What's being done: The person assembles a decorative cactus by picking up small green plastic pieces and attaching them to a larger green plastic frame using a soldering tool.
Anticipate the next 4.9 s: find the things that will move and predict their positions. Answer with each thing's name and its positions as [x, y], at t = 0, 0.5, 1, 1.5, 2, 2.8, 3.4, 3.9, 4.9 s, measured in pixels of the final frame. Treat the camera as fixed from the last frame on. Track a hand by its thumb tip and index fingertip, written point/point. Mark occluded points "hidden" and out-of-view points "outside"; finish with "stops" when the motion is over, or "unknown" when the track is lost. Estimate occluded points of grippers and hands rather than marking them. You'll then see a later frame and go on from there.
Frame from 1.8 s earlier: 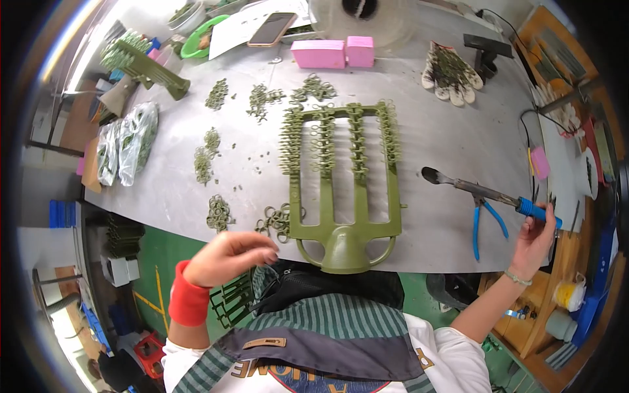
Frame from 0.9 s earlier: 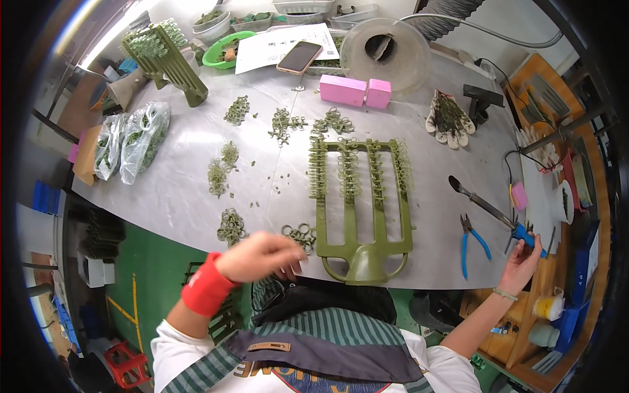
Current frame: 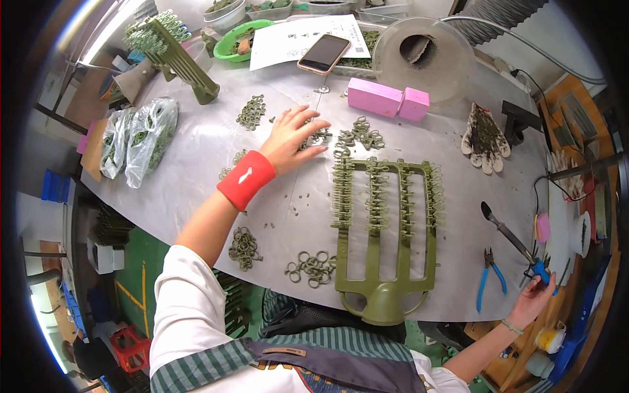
blue-handled soldering iron: [521, 248] [524, 251] [525, 254] [520, 244] [524, 252] [522, 250] [517, 250] [514, 252] [512, 257]
pile of medium green plastic rings: [359, 137] [360, 135] [345, 146] [291, 190] stops
pile of dark green stemmed rings: [244, 248] [244, 248] [244, 248] [244, 248] [244, 248] [244, 248] [261, 239] [259, 239] [254, 241]
left hand: [321, 145]/[326, 126] [348, 132]/[356, 123] [348, 149]/[356, 140] [293, 198]/[304, 184] [344, 314]/[353, 303] [287, 256]/[278, 247] [257, 236]/[254, 228] [278, 236]/[277, 231] [356, 307]/[364, 283]
right hand: [555, 277]/[549, 270] [558, 281]/[553, 275] [559, 283]/[554, 278] [554, 276]/[549, 270] [553, 286]/[549, 283] [551, 290]/[550, 283] [551, 288]/[547, 282] stops

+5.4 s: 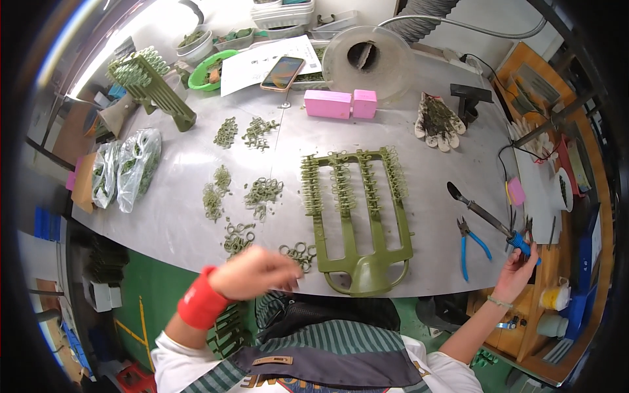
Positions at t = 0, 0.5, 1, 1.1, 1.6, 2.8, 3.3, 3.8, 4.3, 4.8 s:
green plastic cactus frame: [360, 218] [360, 218] [360, 218] [360, 218] [360, 218] [349, 231] [352, 178] [351, 170] [361, 169] [360, 171]
blue-handled soldering iron: [496, 223] [497, 224] [492, 219] [491, 219] [492, 217] [498, 191] [499, 196] [500, 201] [503, 205] [499, 195]
long pink block: [328, 104] [332, 107] [341, 105] stops
left hand: [296, 273]/[301, 278] [322, 107]/[329, 95] [364, 108]/[361, 92] [363, 112]/[361, 95] [363, 114]/[360, 95] [289, 283]/[300, 246] [401, 266]/[382, 238] [398, 234]/[383, 213] [406, 229]/[390, 210] [333, 197]/[329, 190]
right hand: [536, 248]/[530, 244] [536, 246]/[531, 242] [532, 236]/[526, 232] [531, 236]/[525, 232] [533, 236]/[526, 232] [534, 222]/[526, 218] [532, 229]/[526, 223] [531, 234]/[526, 229] stops

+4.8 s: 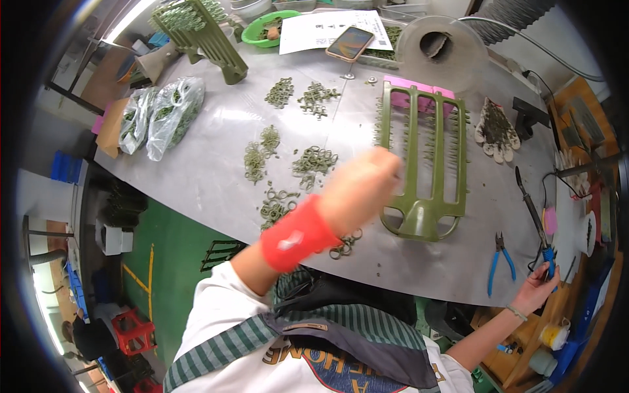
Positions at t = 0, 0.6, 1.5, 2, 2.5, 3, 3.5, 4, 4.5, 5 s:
blue-handled soldering iron: [537, 220] [531, 211] [476, 148] [458, 129] [462, 134] [464, 152] [463, 152] [466, 154] [466, 156] [468, 147]
small green plastic ring piece: hidden hidden hidden hidden hidden hidden [270, 139] [296, 134] [299, 137] [373, 101]
left hand: [394, 183]/[393, 175] [272, 150]/[258, 148] [384, 83]/[388, 78] [385, 84]/[390, 79] [383, 86]/[387, 79] [264, 132]/[263, 123] [269, 144]/[267, 131] [291, 136]/[297, 123] [297, 148]/[297, 133] [366, 103]/[370, 95]
right hand: [557, 271]/[554, 265] [559, 259]/[554, 254] [530, 172]/[517, 166] [508, 149]/[496, 145] [516, 154]/[502, 150] [525, 173]/[511, 168] [525, 174]/[512, 169] [528, 176]/[515, 170] [526, 179]/[515, 172] [524, 167]/[510, 163]

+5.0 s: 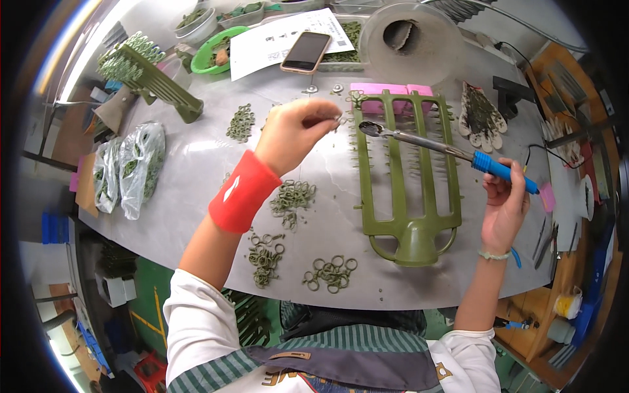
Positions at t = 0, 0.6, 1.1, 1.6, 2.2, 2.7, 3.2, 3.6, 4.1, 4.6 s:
blue-handled soldering iron: [454, 151] [447, 143] [441, 136] [450, 156] [453, 160] [449, 148] [446, 141] [455, 155] [453, 164] [456, 163]
small green plastic ring piece: [340, 121] [352, 110] [362, 102] hidden hidden hidden hidden hidden hidden hidden
small green plastic ring piece: hidden hidden hidden hidden [279, 154] [362, 107] [365, 108] hidden hidden hidden
small green plastic ring piece: hidden hidden hidden hidden hidden hidden hidden hidden [242, 180] [265, 160]

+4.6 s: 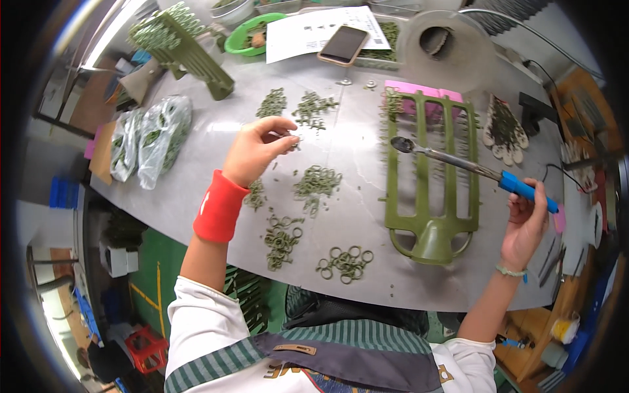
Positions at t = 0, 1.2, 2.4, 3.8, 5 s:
left hand: [297, 141]/[295, 132] [387, 106]/[385, 97] [362, 139]/[366, 129] [353, 141]/[359, 130] [382, 114]/[382, 103]

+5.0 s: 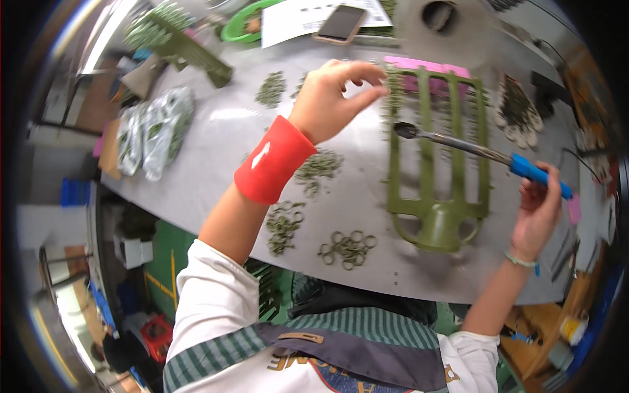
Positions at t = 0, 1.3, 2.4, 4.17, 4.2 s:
blue-handled soldering iron: [489, 154] [489, 159] [487, 158] [496, 170] [496, 170]
left hand: [377, 90]/[376, 79] [328, 139]/[331, 127] [391, 112]/[394, 98] [250, 170]/[254, 151] [250, 169]/[255, 150]
right hand: [555, 174]/[541, 165] [558, 178]/[542, 171] [552, 178]/[539, 170] [563, 192]/[549, 183] [563, 192]/[549, 183]

